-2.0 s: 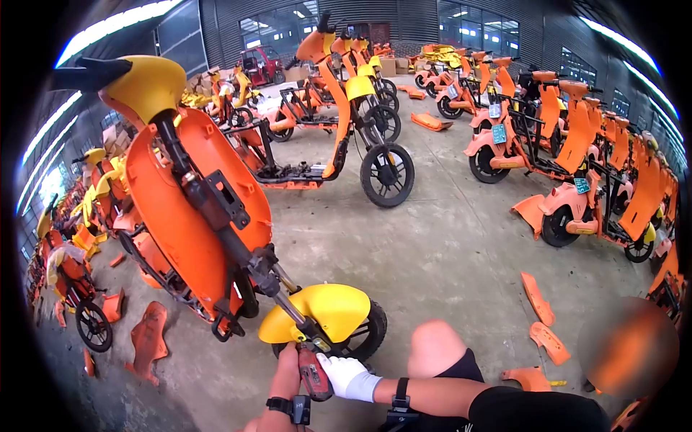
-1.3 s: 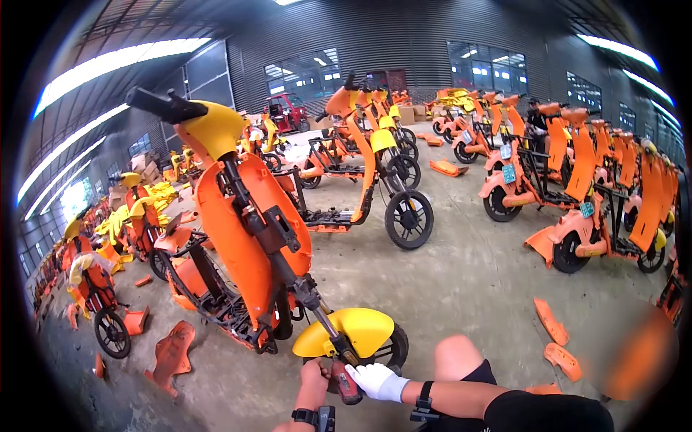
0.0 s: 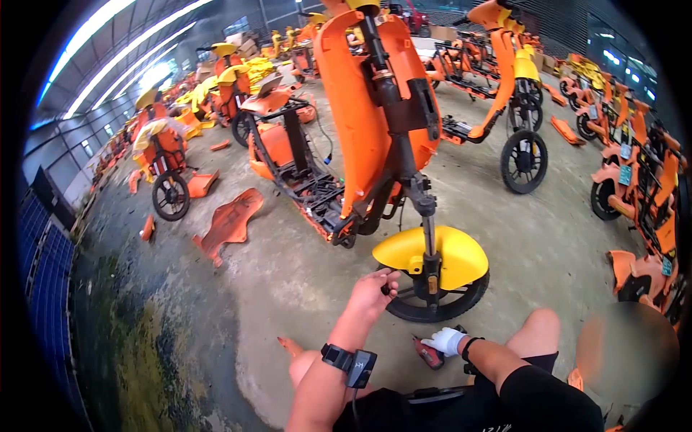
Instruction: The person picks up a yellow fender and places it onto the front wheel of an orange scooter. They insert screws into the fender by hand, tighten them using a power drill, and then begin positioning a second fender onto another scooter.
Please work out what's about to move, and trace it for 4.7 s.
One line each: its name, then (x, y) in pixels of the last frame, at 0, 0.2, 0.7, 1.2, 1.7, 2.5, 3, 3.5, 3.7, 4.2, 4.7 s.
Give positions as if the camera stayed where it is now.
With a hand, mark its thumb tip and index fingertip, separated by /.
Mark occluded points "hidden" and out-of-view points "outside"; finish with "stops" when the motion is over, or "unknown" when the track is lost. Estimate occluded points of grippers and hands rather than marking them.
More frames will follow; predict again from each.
small black screw: (386, 289) (384, 293) (408, 291) (436, 280) (432, 286) (433, 282) (446, 269) (446, 268) (446, 267) (446, 267) hidden
left hand: (385, 272)/(390, 266) (383, 276)/(388, 270) (409, 273)/(417, 266) (432, 265)/(440, 268) (431, 272)/(434, 272) (431, 272)/(433, 272) (447, 270)/(445, 264) (448, 269)/(444, 264) (447, 268)/(442, 266) stops
right hand: (440, 347)/(424, 341) (441, 347)/(427, 340) (443, 348)/(435, 338) (462, 287)/(466, 282) (477, 259)/(475, 266) (483, 249)/(477, 252) (484, 249)/(479, 253) stops

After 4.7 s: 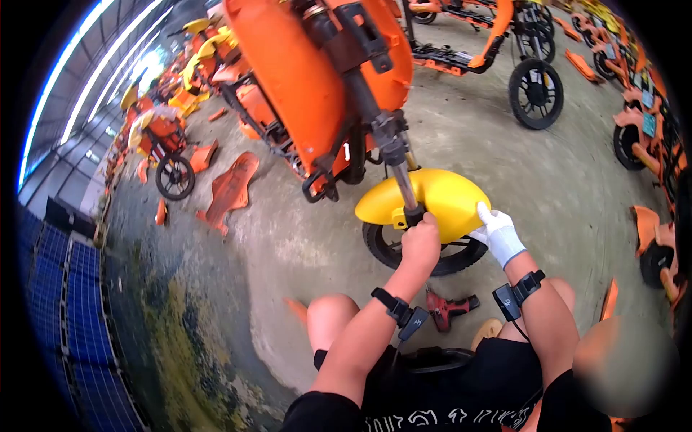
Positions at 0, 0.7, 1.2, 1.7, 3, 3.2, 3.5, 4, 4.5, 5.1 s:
right hand: (480, 200)/(477, 208) (484, 196)/(466, 197) (482, 184)/(472, 188) (488, 181)/(496, 205) (474, 172)/(474, 184) (478, 182)/(487, 186) (475, 194)/(475, 204) stops

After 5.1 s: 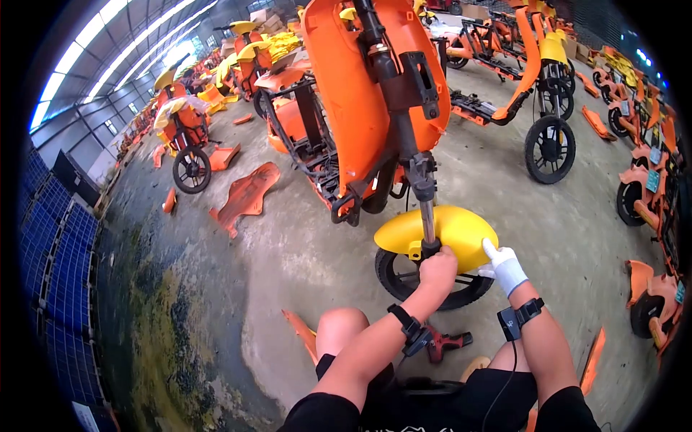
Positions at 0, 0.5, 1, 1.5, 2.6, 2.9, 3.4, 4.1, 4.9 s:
red cordless power drill: (443, 343) (443, 343) (443, 343) (443, 343) (418, 340) (428, 314) (430, 313) (434, 306) (436, 302)
left hand: (445, 257)/(443, 255) (445, 262)/(443, 260) (447, 261)/(445, 259) (440, 258)/(439, 257) (386, 237)/(385, 247) (426, 263)/(430, 287) (433, 277)/(442, 302) (433, 273)/(445, 297) (433, 271)/(447, 292)
right hand: (484, 236)/(486, 249) (484, 237)/(485, 249) (485, 236)/(486, 249) (481, 246)/(485, 266) (437, 351)/(428, 322) (424, 340)/(442, 287) (427, 327)/(445, 289) (431, 318)/(447, 283) (435, 316)/(453, 279)

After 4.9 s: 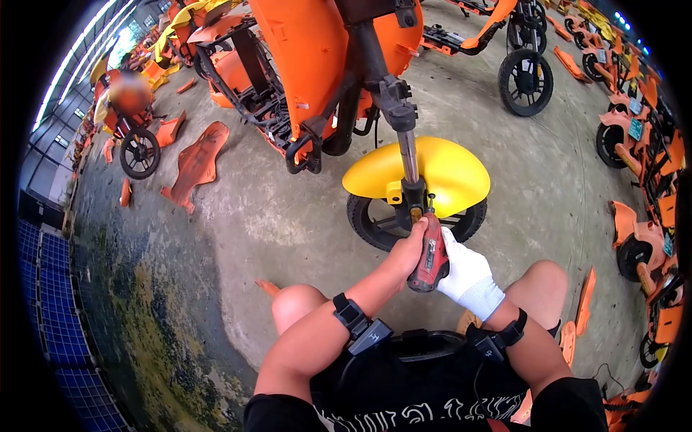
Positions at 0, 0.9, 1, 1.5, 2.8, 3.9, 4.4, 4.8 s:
red cordless power drill: (429, 255) (430, 255) (430, 255) (430, 254) (430, 254) (452, 267) (589, 243) (581, 248)
yellow front fender: (423, 173) (423, 173) (423, 173) (423, 173) (423, 173) (423, 173) (420, 174) (407, 173)
right hand: (430, 271)/(446, 225) (433, 269)/(445, 226) (433, 268)/(444, 226) (434, 268)/(445, 226) (433, 269)/(446, 225) (453, 290)/(473, 245) (591, 227)/(583, 227) (586, 227)/(579, 230)

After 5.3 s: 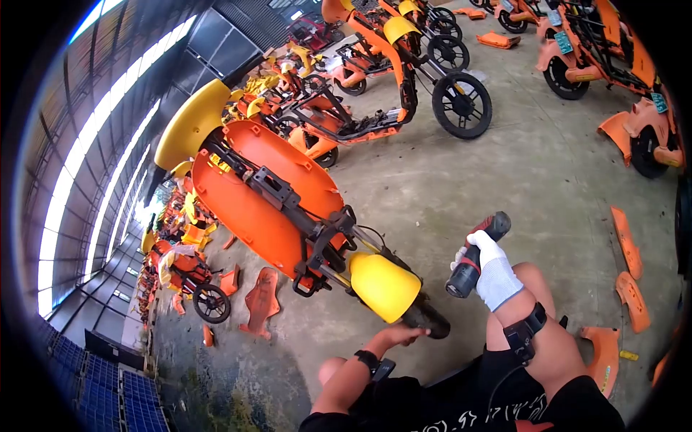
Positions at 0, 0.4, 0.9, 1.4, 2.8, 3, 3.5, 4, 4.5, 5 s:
red cordless power drill: (477, 252) (481, 255) (479, 245) (580, 235) (524, 253) stops
yellow front fender: (383, 285) (374, 294) (369, 294) (370, 297) (375, 276) (375, 278) (375, 281) (376, 280) (376, 263) (368, 265)
black scooter front wheel with fork: (411, 305) (403, 311) (403, 310) (404, 312) (396, 310) stops
left hand: (429, 329)/(418, 331) (401, 353)/(389, 356) (399, 330)/(390, 337) (402, 342)/(390, 347) (402, 298)/(396, 286) (398, 300)/(389, 283) (389, 295)/(389, 290) (385, 292)/(385, 290) (394, 270)/(401, 266) (389, 272)/(387, 272)
right hand: (470, 233)/(468, 239) (475, 236)/(473, 242) (476, 211)/(467, 210) (571, 228)/(571, 220) (456, 243)/(452, 241) (405, 253)/(394, 252) (391, 266)/(379, 259) (394, 268)/(382, 259) (403, 238)/(397, 236) (402, 272)/(392, 271)

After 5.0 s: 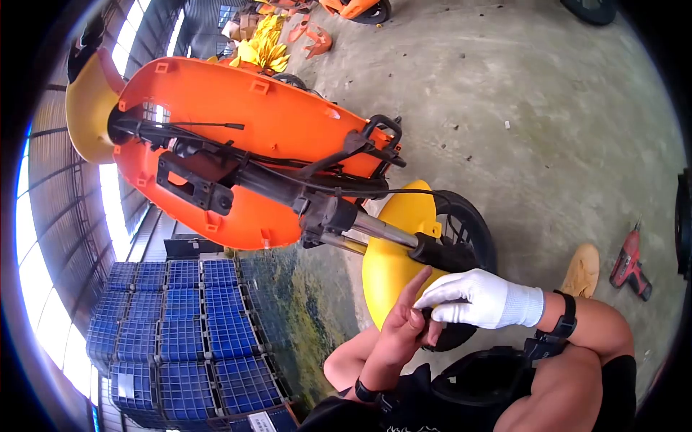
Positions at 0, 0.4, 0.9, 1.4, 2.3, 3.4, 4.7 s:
yellow front fender: (397, 255) (398, 257) (417, 259) (409, 259) stops
small black screw: (426, 313) (431, 310) (446, 269) (432, 271) (432, 272) hidden hidden
left hand: (416, 309)/(427, 270) (431, 307)/(424, 280) (425, 281)/(418, 278) (417, 338)/(418, 301) (409, 335)/(419, 304) (419, 330)/(423, 302) (420, 332)/(421, 306)
right hand: (440, 311)/(424, 302) (438, 314)/(434, 305) (449, 275)/(452, 263) (443, 279)/(440, 267) (445, 288)/(440, 268) (449, 286)/(441, 270) (445, 281)/(443, 271)

